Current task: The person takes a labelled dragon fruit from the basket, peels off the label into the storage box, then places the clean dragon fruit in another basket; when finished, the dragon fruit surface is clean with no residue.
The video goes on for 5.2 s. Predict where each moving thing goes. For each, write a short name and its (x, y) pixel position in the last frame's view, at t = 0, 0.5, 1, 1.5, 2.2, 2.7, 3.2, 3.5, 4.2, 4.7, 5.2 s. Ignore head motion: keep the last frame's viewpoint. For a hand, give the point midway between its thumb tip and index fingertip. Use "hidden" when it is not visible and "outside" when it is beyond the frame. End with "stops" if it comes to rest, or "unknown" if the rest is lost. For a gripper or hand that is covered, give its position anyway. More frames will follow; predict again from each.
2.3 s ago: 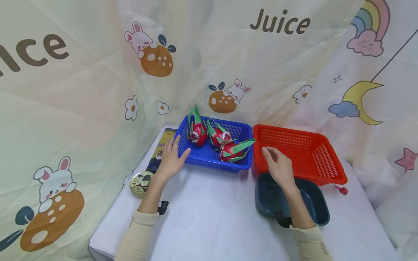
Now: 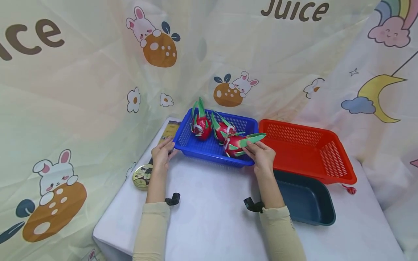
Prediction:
red dragon fruit: (236, 146) (237, 144) (238, 157) (235, 182) (234, 185) (234, 186) (232, 186) (232, 186) (233, 187) (235, 187) (233, 191)
round red and white sticker label: (227, 146) (227, 144) (229, 162) (230, 191) (231, 195) (229, 197) (225, 196) (225, 196) (231, 197) (238, 195) (237, 199)
left hand: (173, 140) (173, 140) (173, 140) (173, 140) (174, 140) (176, 141) (188, 150) (215, 167) (228, 176) (231, 175) (232, 177)
right hand: (252, 140) (259, 133) (258, 139) (248, 159) (244, 166) (246, 165) (245, 167) (246, 167) (250, 183) (248, 195) (246, 194)

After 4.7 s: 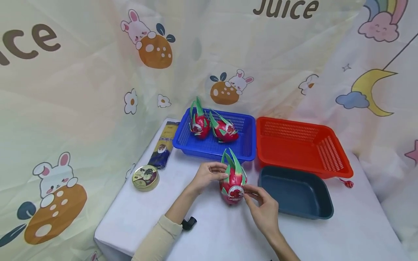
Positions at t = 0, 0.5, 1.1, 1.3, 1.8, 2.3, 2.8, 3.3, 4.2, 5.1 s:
round red and white sticker label: (236, 192) (234, 196) (232, 196) (234, 196) (232, 196) (234, 197) (235, 197) (235, 197) (253, 182) (269, 177)
right hand: (246, 192) (244, 191) (242, 193) (242, 193) (241, 194) (242, 192) (244, 191) (242, 191) (261, 176) (277, 171)

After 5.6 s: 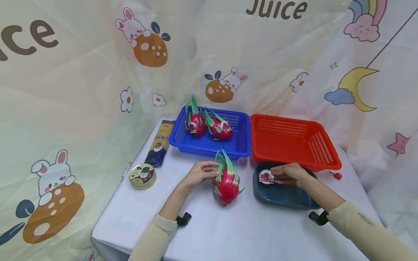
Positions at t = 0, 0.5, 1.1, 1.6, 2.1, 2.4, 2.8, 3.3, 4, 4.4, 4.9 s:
red dragon fruit: (227, 186) (226, 186) (226, 186) (226, 186) (225, 186) (226, 186) (225, 186) (237, 175) (263, 140) (272, 132) (272, 129)
left hand: (221, 170) (221, 171) (221, 171) (221, 172) (221, 171) (221, 171) (221, 170) (220, 161) (238, 159) (249, 157) (255, 156)
right hand: (273, 172) (274, 174) (271, 172) (247, 163) (235, 162) (233, 161) (234, 165) (245, 153) (280, 118) (288, 111) (286, 112)

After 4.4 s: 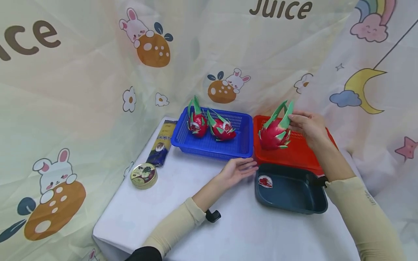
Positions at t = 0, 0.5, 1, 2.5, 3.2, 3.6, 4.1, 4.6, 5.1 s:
red dragon fruit: (274, 134) (275, 131) (270, 131) (267, 133) (267, 129) stops
left hand: (251, 159) (257, 157) (255, 158) (231, 159) (215, 156) (215, 156) stops
right hand: (292, 113) (289, 113) (283, 114) (267, 111) (231, 112) (223, 113) (225, 116) stops

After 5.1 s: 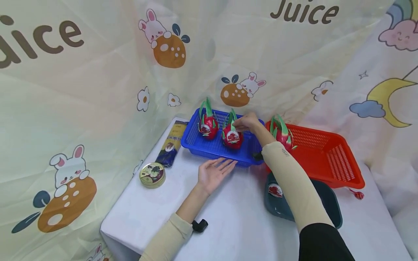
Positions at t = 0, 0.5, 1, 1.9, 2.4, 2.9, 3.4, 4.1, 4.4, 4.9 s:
red dragon fruit: (233, 136) (234, 137) (236, 135) (245, 164) (243, 183) (242, 189) stops
round red and white sticker label: (233, 136) (234, 137) (238, 134) (249, 165) (247, 184) (245, 193) (241, 193) stops
left hand: (222, 158) (222, 159) (222, 158) (221, 159) (222, 158) (223, 158) (231, 165) (236, 168) stops
right hand: (235, 123) (238, 122) (245, 118) (257, 145) (255, 164) (251, 174) (253, 175) (256, 189) stops

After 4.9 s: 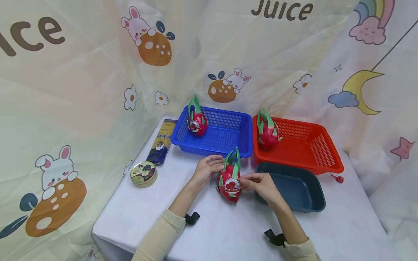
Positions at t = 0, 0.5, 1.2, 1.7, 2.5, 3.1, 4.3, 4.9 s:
round red and white sticker label: (232, 186) (232, 186) (233, 187) (233, 187) (232, 187) (233, 187) (238, 178) (261, 170)
right hand: (242, 181) (242, 181) (242, 183) (240, 184) (240, 184) (241, 184) (247, 177) (271, 167)

